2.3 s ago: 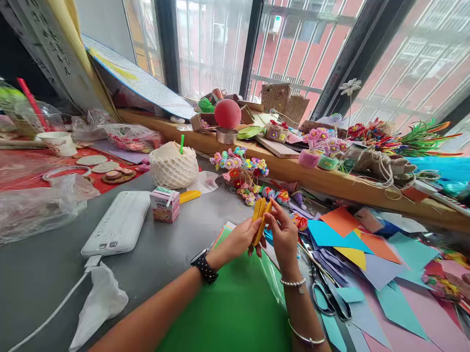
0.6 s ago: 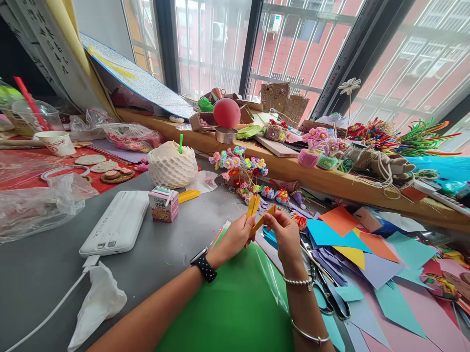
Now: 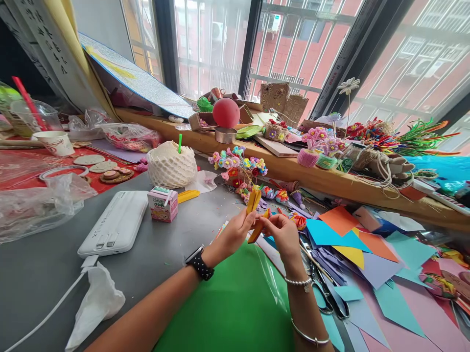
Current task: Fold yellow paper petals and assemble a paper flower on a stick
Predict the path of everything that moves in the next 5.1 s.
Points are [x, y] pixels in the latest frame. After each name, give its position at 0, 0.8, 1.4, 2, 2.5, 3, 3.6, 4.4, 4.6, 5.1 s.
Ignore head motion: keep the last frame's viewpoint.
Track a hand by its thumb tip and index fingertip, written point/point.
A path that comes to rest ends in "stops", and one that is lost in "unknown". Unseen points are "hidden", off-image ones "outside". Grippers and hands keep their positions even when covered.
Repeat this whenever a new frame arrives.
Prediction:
bundle of folded yellow paper petals: [254, 210] [262, 223] [262, 223] [263, 225] [260, 221] [260, 224] [258, 229] [257, 231] [257, 224] [259, 218]
left hand: [256, 213]/[262, 218] [266, 223]/[265, 236] [266, 223]/[268, 235] [266, 225]/[266, 240] [262, 220]/[266, 234] [259, 219]/[260, 234] [264, 227]/[269, 246] [264, 227]/[263, 250] [263, 222]/[263, 244] [263, 225]/[259, 241]
right hand: [261, 218]/[268, 223] [267, 219]/[268, 220] [268, 219]/[271, 221] [266, 220]/[267, 229] [264, 216]/[263, 223] [265, 218]/[264, 225] [263, 221]/[263, 231] [263, 225]/[266, 233] [263, 220]/[266, 229] [260, 217]/[261, 229]

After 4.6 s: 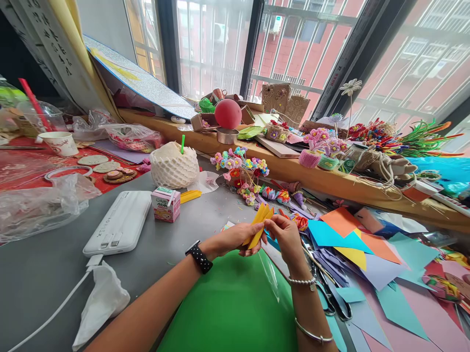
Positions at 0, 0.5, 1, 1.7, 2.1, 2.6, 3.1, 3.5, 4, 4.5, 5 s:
bundle of folded yellow paper petals: [259, 225] [261, 219] [259, 225] [262, 226] [259, 222] [260, 217] [261, 214] [264, 215] [265, 217] [246, 250] [243, 260]
right hand: [265, 220]/[268, 230] [262, 217]/[263, 229] [262, 218]/[264, 230] [267, 215]/[262, 223] [262, 216]/[262, 229] [261, 218]/[261, 230] [260, 216]/[261, 231] [260, 218]/[263, 233] [264, 216]/[265, 229] [251, 257]/[244, 244] [252, 270]/[247, 268]

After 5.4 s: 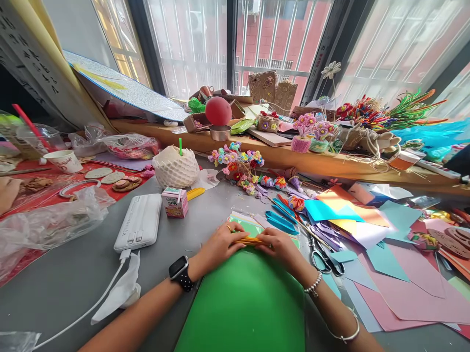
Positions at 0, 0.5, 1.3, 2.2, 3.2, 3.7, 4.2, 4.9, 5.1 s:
bundle of folded yellow paper petals: [250, 241] [251, 241] [253, 243] [249, 232] [255, 224] [256, 224] [249, 223] stops
left hand: [243, 245]/[250, 235] [243, 242]/[251, 234] [243, 243]/[249, 240] [255, 235]/[253, 239] [255, 227]/[262, 219] [262, 229]/[265, 227] [253, 219]/[257, 218] stops
right hand: [258, 247]/[255, 244] [259, 241]/[252, 236] [258, 249]/[253, 237] [265, 236]/[258, 237] [261, 233]/[258, 245] [261, 238]/[256, 246] [258, 226]/[252, 238] [253, 232]/[251, 241] [252, 231]/[248, 236]

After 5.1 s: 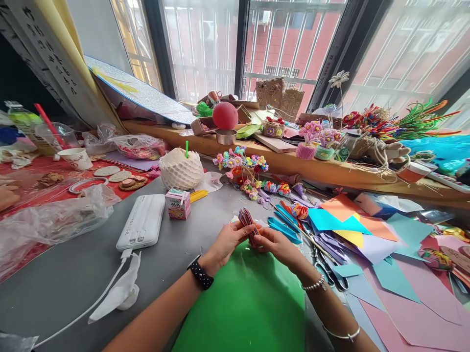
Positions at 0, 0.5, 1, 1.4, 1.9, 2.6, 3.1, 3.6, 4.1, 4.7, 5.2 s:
bundle of folded yellow paper petals: [249, 227] [251, 225] [248, 222] [247, 223] [245, 222] [237, 228] [240, 234] [228, 223] [224, 221] [216, 222] [219, 218]
left hand: [256, 227]/[259, 225] [260, 228]/[266, 226] [260, 220]/[268, 226] [252, 216]/[262, 229] [249, 216]/[256, 224] [242, 210]/[241, 230] [247, 216]/[240, 236] [250, 220]/[252, 232] [236, 212]/[235, 234] [227, 205]/[228, 224] [234, 207]/[227, 228]
right hand: [254, 237]/[250, 242] [249, 240]/[254, 251] [247, 237]/[239, 235] [244, 239]/[239, 221] [247, 237]/[241, 220] [240, 243]/[241, 225] [241, 246]/[240, 244] [239, 237]/[234, 232] [234, 239]/[231, 228] [252, 218]/[245, 220] [254, 186]/[253, 183]

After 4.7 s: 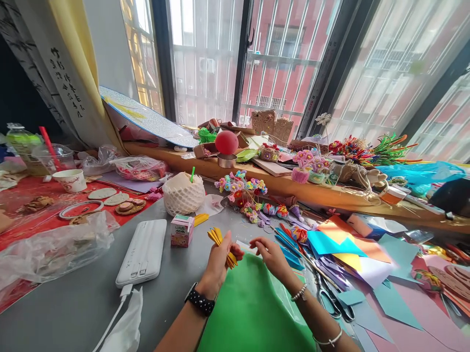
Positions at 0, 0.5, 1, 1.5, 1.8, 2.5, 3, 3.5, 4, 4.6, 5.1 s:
bundle of folded yellow paper petals: [222, 248] [226, 244] stops
small cream flower on a wire stem: hidden hidden [265, 190] [269, 177] [280, 177] [279, 194] [266, 167] hidden hidden hidden hidden
small red flower on a wire stem: hidden hidden hidden hidden hidden hidden hidden hidden [246, 169] [261, 156] [254, 164]
left hand: [234, 230]/[234, 250] [240, 232]/[233, 254] [238, 231]/[234, 254] [241, 232]/[234, 254] stops
right hand: [257, 243]/[250, 245] [256, 209]/[254, 206] [263, 191]/[264, 184] [269, 179]/[268, 176] [280, 179]/[282, 173] [282, 197]/[286, 192] [265, 169]/[266, 164] [249, 177]/[247, 173] [246, 167]/[247, 167] [262, 160]/[262, 155] [254, 167]/[255, 164]

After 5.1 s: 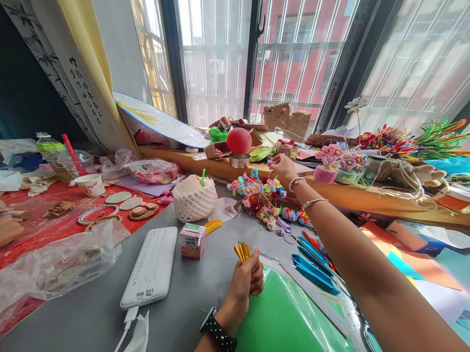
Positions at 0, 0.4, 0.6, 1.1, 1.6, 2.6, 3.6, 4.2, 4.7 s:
bundle of folded yellow paper petals: [244, 255] [246, 255] [246, 255] [246, 256] [249, 257] [254, 258] [256, 262] [251, 258] [249, 256]
small yellow flower on a wire stem: hidden hidden hidden hidden hidden [270, 252] [281, 268] [272, 257] [268, 252]
left hand: [260, 246]/[252, 273] [262, 248]/[252, 274] [263, 248]/[253, 275] [264, 248]/[254, 274] [265, 248]/[256, 275] [275, 257]/[269, 259] [282, 265]/[276, 264] [278, 261]/[267, 262] [275, 258]/[263, 253]
right hand: [270, 165]/[271, 163] [259, 175]/[259, 170] [246, 174]/[244, 171] [269, 185]/[270, 188] [271, 210]/[271, 211] [275, 246]/[273, 249] [282, 261]/[282, 265] [299, 260]/[299, 265] [382, 325]/[381, 329]

